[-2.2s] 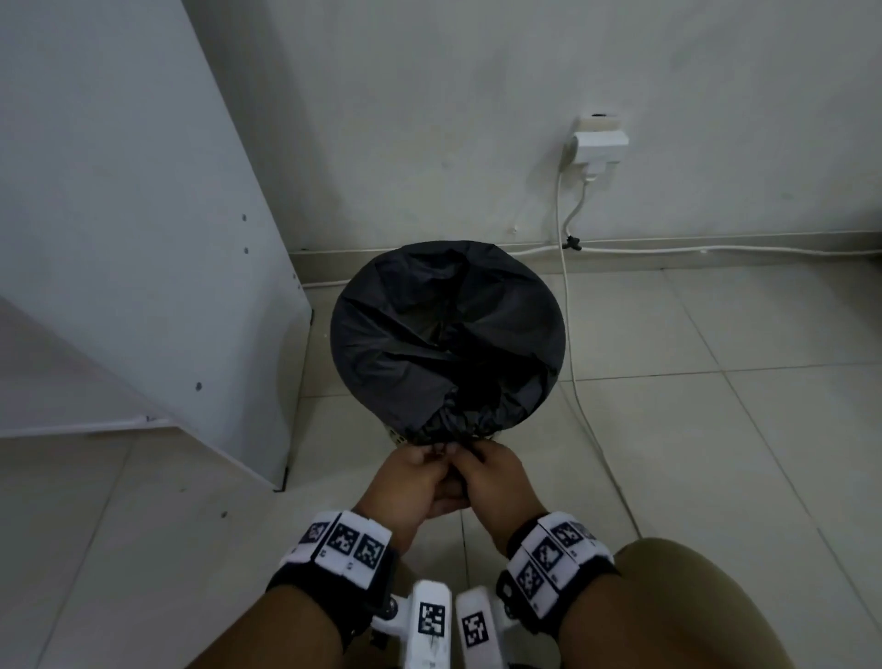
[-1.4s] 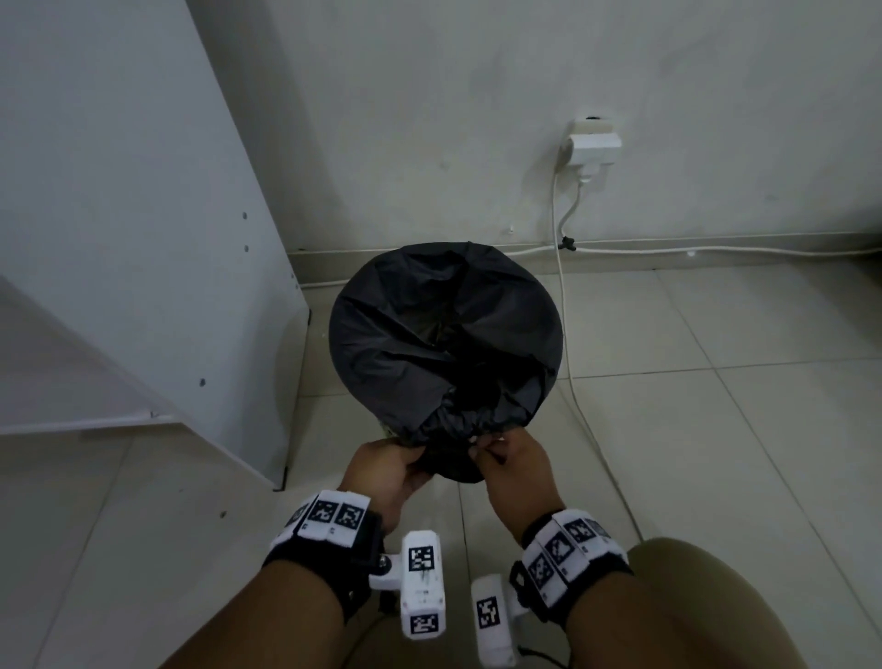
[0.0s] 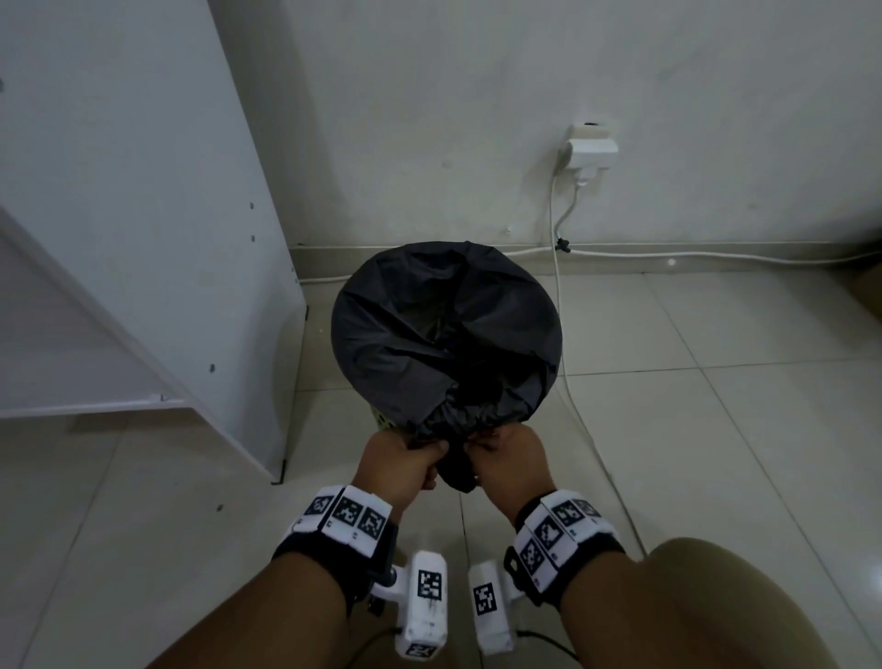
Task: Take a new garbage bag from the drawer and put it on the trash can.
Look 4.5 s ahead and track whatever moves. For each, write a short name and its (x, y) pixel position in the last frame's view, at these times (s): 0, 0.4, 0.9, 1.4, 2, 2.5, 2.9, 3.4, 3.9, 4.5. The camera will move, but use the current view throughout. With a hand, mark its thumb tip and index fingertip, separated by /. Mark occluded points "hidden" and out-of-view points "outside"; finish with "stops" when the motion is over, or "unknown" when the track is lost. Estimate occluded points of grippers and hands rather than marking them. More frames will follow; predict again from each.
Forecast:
black garbage bag: (446, 345) (445, 341) (447, 339) (445, 341) (437, 338) (443, 338) (447, 334) (455, 330) (463, 329) (468, 328)
left hand: (440, 445)/(439, 461) (445, 449)/(462, 453) (450, 440)/(448, 470) (450, 433)/(460, 437) (430, 441)/(425, 426) (384, 426)/(374, 408) (377, 419)/(374, 409) (407, 388)/(412, 413) (404, 380)/(400, 383) (406, 369)/(368, 373)
right hand: (472, 446)/(484, 469) (459, 447)/(454, 450) (469, 443)/(462, 443) (467, 444)/(464, 460) (478, 434)/(480, 391) (432, 436)/(448, 427) (429, 431)/(446, 426) (434, 421)/(442, 422) (462, 431)/(473, 419) (463, 425)/(476, 413)

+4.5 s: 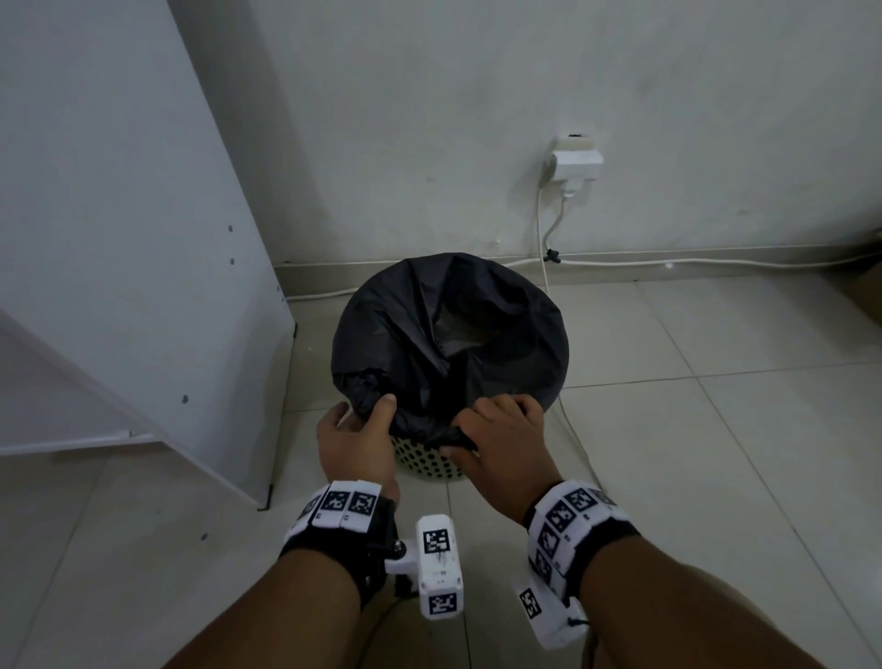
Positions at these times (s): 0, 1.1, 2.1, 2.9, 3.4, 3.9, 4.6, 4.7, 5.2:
left hand: (386, 394)/(349, 398) (386, 395)/(368, 398) (386, 398)/(390, 425) (387, 396)/(391, 408) (384, 391)/(365, 394) (382, 391)/(379, 405) (410, 407)/(411, 412) (408, 411)/(409, 415) (398, 401)/(400, 404)
right hand: (446, 451)/(460, 437) (445, 451)/(461, 440) (445, 451)/(462, 438) (444, 451)/(462, 437) (444, 448)/(459, 433) (472, 409)/(478, 399) (476, 420)/(477, 420) (468, 426)/(469, 425) (489, 411)/(485, 416)

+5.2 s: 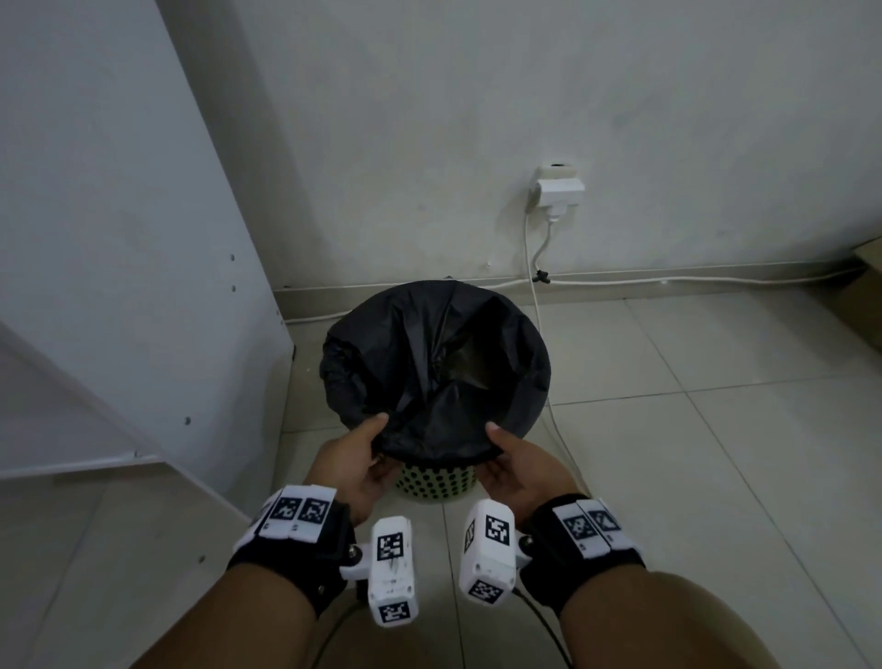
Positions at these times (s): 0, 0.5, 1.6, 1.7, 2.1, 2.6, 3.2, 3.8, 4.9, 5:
black garbage bag: (436, 372) (438, 373) (423, 374) (427, 378) (426, 372) (421, 372) (425, 374) (442, 382) (450, 449) (448, 457)
green perforated trash can: (436, 400) (437, 401) (423, 401) (426, 405) (426, 399) (422, 399) (425, 401) (442, 398) (449, 454) (444, 458)
left hand: (391, 420)/(393, 423) (381, 420)/(381, 416) (375, 438)/(375, 434) (364, 432)/(361, 431) (385, 433)/(384, 436) (392, 425)/(388, 429) (396, 422)/(390, 427) (383, 448)/(384, 446) (338, 431)/(343, 439) (332, 438)/(337, 439)
right hand: (478, 428)/(475, 433) (490, 424)/(486, 431) (486, 416)/(477, 430) (495, 416)/(487, 427) (468, 432)/(471, 437) (481, 427)/(478, 423) (484, 423)/(482, 422) (515, 423)/(515, 426) (445, 421)/(477, 406) (432, 418)/(468, 407)

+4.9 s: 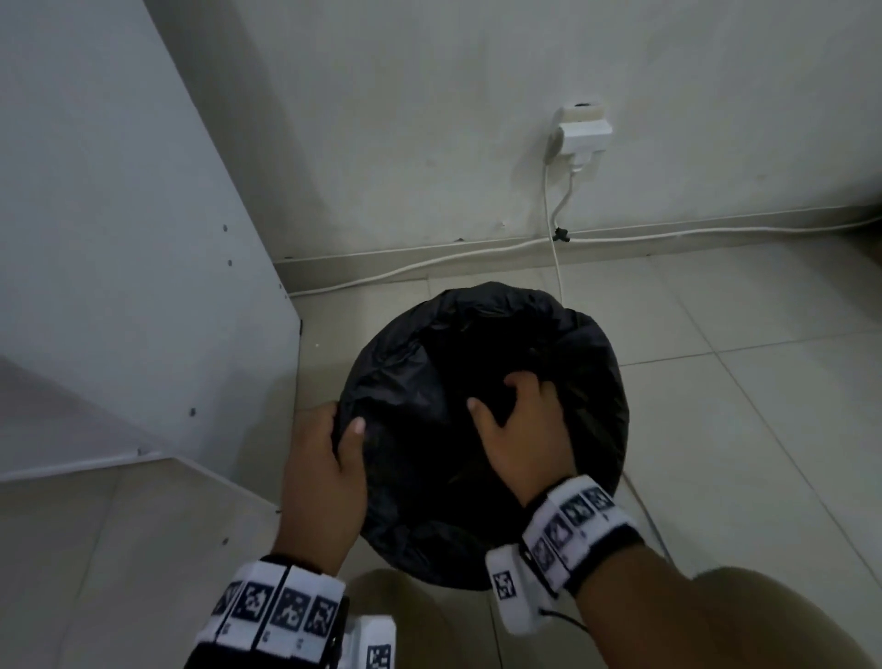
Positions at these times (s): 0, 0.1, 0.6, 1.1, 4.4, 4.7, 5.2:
black garbage bag: (480, 432) (476, 439) (460, 419) (468, 431) (417, 420) (442, 403) (436, 406)
green perforated trash can: (480, 439) (474, 443) (454, 419) (455, 425) (427, 419) (442, 409) (436, 412)
left hand: (356, 419)/(362, 426) (350, 427)/(356, 427) (331, 407)/(340, 402) (334, 420)/(341, 413) (495, 390)/(456, 365) (476, 386)/(466, 393) (324, 408)/(325, 362)
right hand: (471, 401)/(505, 382) (455, 397)/(492, 382) (447, 375)/(454, 380) (372, 393)/(389, 385) (548, 357)/(554, 360) (561, 359)/(571, 364) (508, 355)/(541, 327)

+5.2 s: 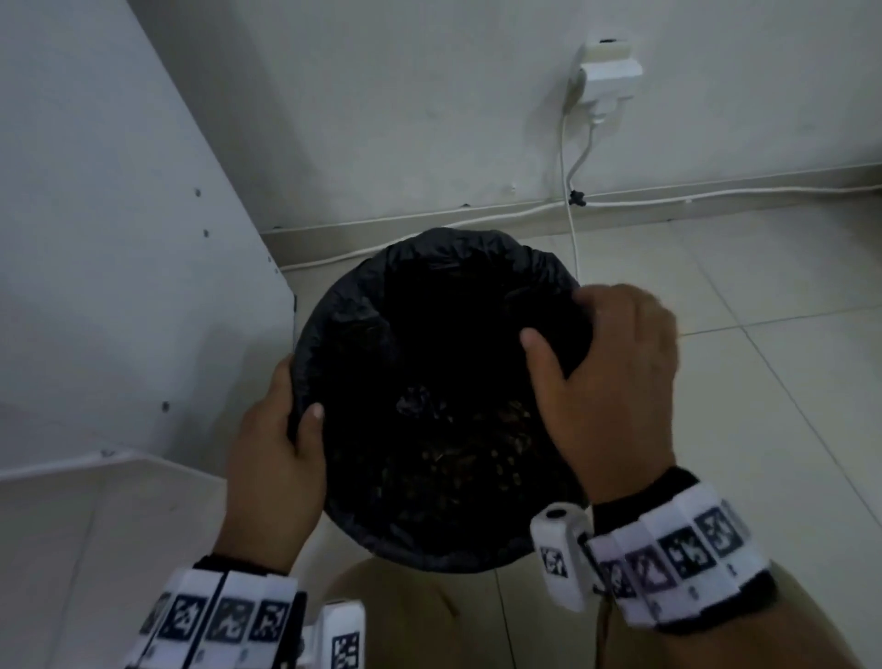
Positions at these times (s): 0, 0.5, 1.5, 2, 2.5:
black garbage bag: (444, 399) (474, 398) (485, 403) (450, 372) (436, 406)
green perforated trash can: (444, 406) (460, 400) (474, 402) (451, 380) (436, 415)
left hand: (315, 401)/(314, 348) (320, 412)/(307, 354) (341, 407)/(333, 347) (320, 386)/(313, 334) (309, 486)/(316, 445)
right hand: (529, 339)/(567, 306) (372, 402)/(376, 353) (421, 381)/(438, 353) (571, 357)/(619, 324) (575, 419)/(560, 383)

